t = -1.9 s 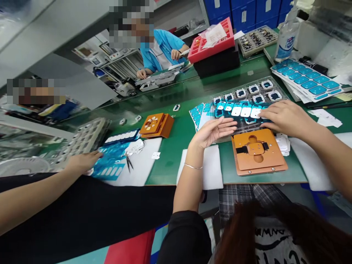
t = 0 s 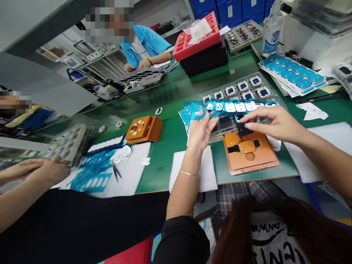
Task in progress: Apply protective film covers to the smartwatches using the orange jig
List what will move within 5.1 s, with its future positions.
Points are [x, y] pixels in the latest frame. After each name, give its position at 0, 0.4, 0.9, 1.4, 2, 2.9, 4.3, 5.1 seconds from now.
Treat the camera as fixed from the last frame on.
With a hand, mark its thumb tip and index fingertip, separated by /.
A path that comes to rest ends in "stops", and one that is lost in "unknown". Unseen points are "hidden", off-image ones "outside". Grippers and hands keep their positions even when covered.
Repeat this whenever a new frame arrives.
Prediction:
black watch screen: [243, 126] [246, 146] [250, 145] [248, 146] [248, 146] hidden hidden hidden
white smartwatch case: [240, 117] [240, 117] [240, 117] [241, 118] [236, 123] [248, 140] [241, 152] [246, 149]
left hand: [209, 112]/[210, 113] [218, 117]/[218, 129] [245, 153]/[250, 150] [228, 125]/[231, 123] [234, 128]/[233, 125] [228, 130]/[229, 129] [206, 111]/[208, 116] [202, 109]/[203, 116]
right hand: [247, 125]/[240, 123] [246, 141]/[246, 143] [246, 121]/[243, 124] [245, 117]/[240, 120] [240, 119]/[240, 118] [248, 146]/[246, 141] [230, 145]/[217, 109] [239, 157]/[241, 144]

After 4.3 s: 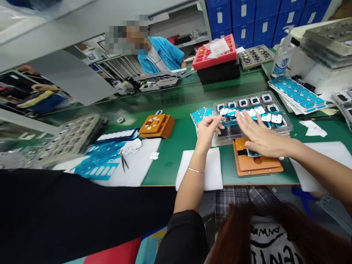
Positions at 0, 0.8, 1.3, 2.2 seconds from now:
left hand: [224, 116]/[222, 120] [220, 114]/[218, 120] [220, 115]/[219, 120] [213, 112]/[212, 118]
right hand: [242, 146]/[235, 115] [249, 158]/[249, 148] [253, 159]/[251, 148] [227, 157]/[216, 134]

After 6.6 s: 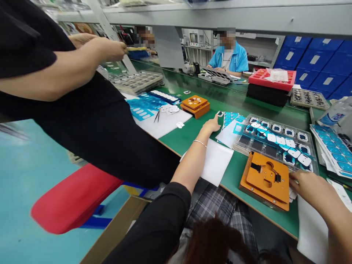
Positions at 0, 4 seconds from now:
white smartwatch case: [221, 114] [226, 103]
left hand: [222, 127]/[219, 124] [273, 140]/[265, 137]

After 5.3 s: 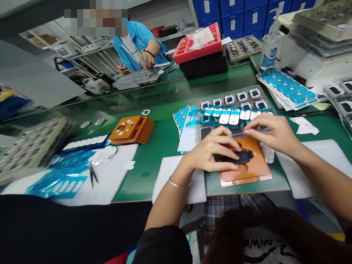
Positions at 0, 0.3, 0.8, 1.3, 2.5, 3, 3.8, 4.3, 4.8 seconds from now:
white smartwatch case: hidden [253, 125] [253, 125] [254, 123] [240, 154] [239, 155] [239, 156] stops
left hand: [238, 168]/[239, 163] [241, 178]/[242, 163] [245, 176]/[249, 161] [226, 135]/[229, 135] [225, 135]/[228, 126] [225, 135]/[227, 126] [219, 130]/[222, 126] [200, 120]/[205, 115] [201, 122]/[207, 117]
right hand: [245, 134]/[244, 136] [256, 130]/[254, 124] [256, 129]/[256, 129] [255, 128]/[255, 126] [243, 159]/[243, 155] [240, 163]/[238, 156] [236, 174]/[222, 132] [210, 178]/[201, 141] [241, 171]/[237, 152]

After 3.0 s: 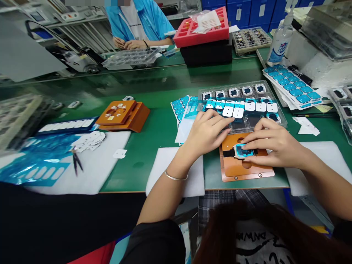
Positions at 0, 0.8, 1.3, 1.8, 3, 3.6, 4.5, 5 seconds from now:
white smartwatch case: [244, 150] [245, 151] [246, 153] [247, 155] [252, 147] [255, 145] hidden [186, 95]
left hand: [229, 129]/[232, 120] [224, 124]/[227, 120] [206, 110]/[211, 106] [208, 112]/[214, 107] [249, 155]/[249, 140] [243, 158]/[238, 135] [239, 165]/[232, 132] [191, 104]/[185, 95]
right hand: [244, 159]/[242, 152] [241, 170]/[229, 125] [212, 172]/[203, 133] [245, 166]/[241, 147] [248, 140]/[248, 140] [286, 127]/[291, 124] [269, 141]/[270, 144] [268, 139]/[270, 139]

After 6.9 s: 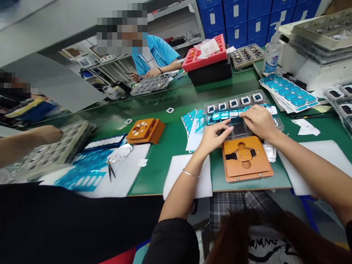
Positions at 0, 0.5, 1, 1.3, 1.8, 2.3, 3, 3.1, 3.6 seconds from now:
black watch screen: hidden hidden hidden [240, 137] [256, 120] [243, 154] stops
white smartwatch case: [271, 122] [271, 122] [271, 122] [271, 122] [271, 122] [271, 122] [270, 122] [271, 122] [260, 148]
left hand: [232, 128]/[233, 130] [234, 126]/[229, 132] [238, 134]/[235, 137] [237, 133]/[237, 137] [227, 124]/[221, 132] [222, 126]/[220, 124] [232, 134]/[233, 135] [234, 138]/[237, 140] [243, 165]/[244, 157]
right hand: [243, 116]/[237, 118] [233, 132]/[229, 124] [233, 137]/[232, 126] [236, 137]/[233, 128] [256, 119]/[256, 114] [243, 150]/[242, 151] [268, 131]/[272, 126] [268, 130]/[273, 125] [254, 141]/[249, 146]

